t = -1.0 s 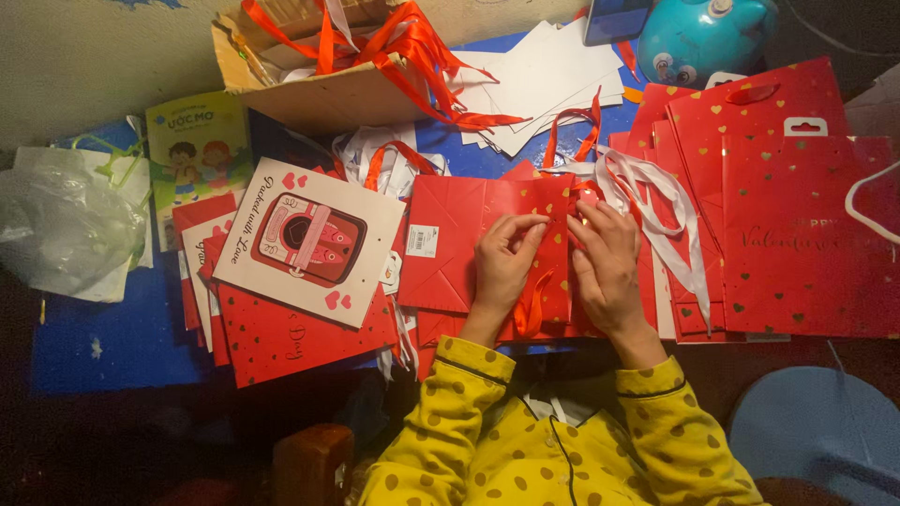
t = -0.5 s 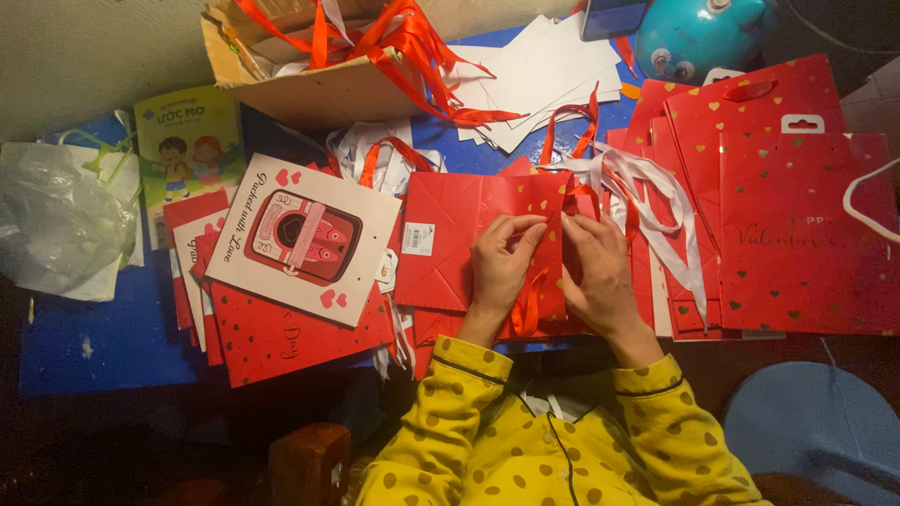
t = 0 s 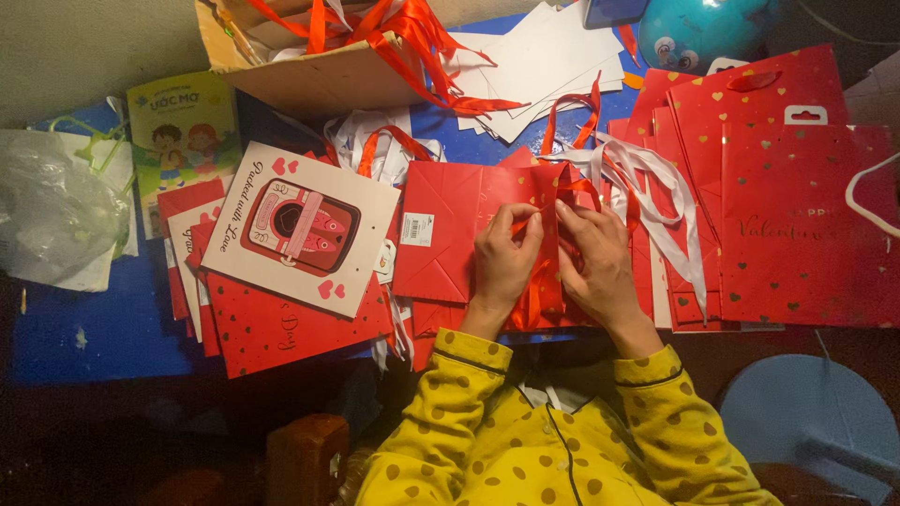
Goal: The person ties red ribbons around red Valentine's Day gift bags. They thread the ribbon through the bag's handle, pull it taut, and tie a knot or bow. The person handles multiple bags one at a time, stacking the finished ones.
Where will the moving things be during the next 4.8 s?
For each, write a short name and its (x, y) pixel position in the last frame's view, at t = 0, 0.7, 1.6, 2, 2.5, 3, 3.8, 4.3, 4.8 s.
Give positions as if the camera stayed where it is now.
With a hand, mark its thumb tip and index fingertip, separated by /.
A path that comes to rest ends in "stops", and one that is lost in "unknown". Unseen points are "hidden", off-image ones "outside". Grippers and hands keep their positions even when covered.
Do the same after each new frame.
red satin ribbon: (533, 281) (532, 279) (536, 261) (534, 260) (560, 214) (543, 236) (548, 221) (551, 227) (558, 219)
left hand: (538, 216)/(533, 210) (538, 215)/(534, 212) (560, 215)/(538, 211) (547, 213)/(541, 209) (549, 214)/(542, 206) (552, 217)/(546, 212) (554, 217)/(548, 212) (554, 220)/(551, 201) (545, 217)/(547, 201)
right hand: (561, 250)/(561, 202) (562, 248)/(557, 202) (559, 227)/(561, 204) (552, 226)/(554, 199) (606, 203)/(602, 204) (558, 219)/(562, 198) (564, 221)/(565, 201) (573, 220)/(576, 208) (583, 208)/(593, 195)

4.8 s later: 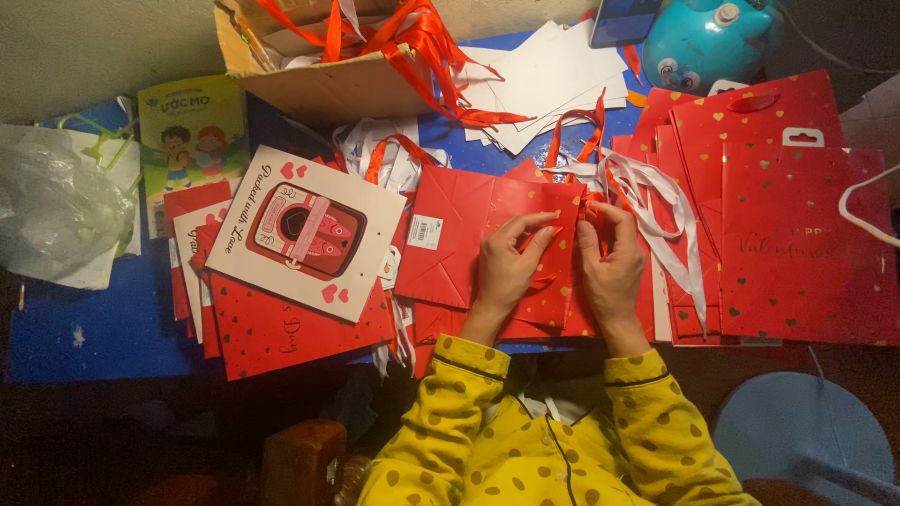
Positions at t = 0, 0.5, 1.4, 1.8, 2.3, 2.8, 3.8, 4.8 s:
red satin ribbon: (560, 233) (543, 228) (560, 227) (567, 234) (582, 257) (546, 229) (559, 235) (555, 238)
left hand: (547, 231)/(549, 215) (501, 219)/(491, 195) (553, 236)/(557, 220) (556, 238)/(556, 229) (553, 234)/(554, 229) (522, 221)/(523, 219) (548, 232)/(545, 220) (537, 230)/(540, 230)
right hand: (585, 223)/(594, 210) (571, 228)/(583, 208) (572, 228)/(578, 218) (589, 230)/(589, 196) (590, 222)/(591, 214) (571, 235)/(572, 225) (574, 233)/(577, 221) (582, 226)/(586, 223)

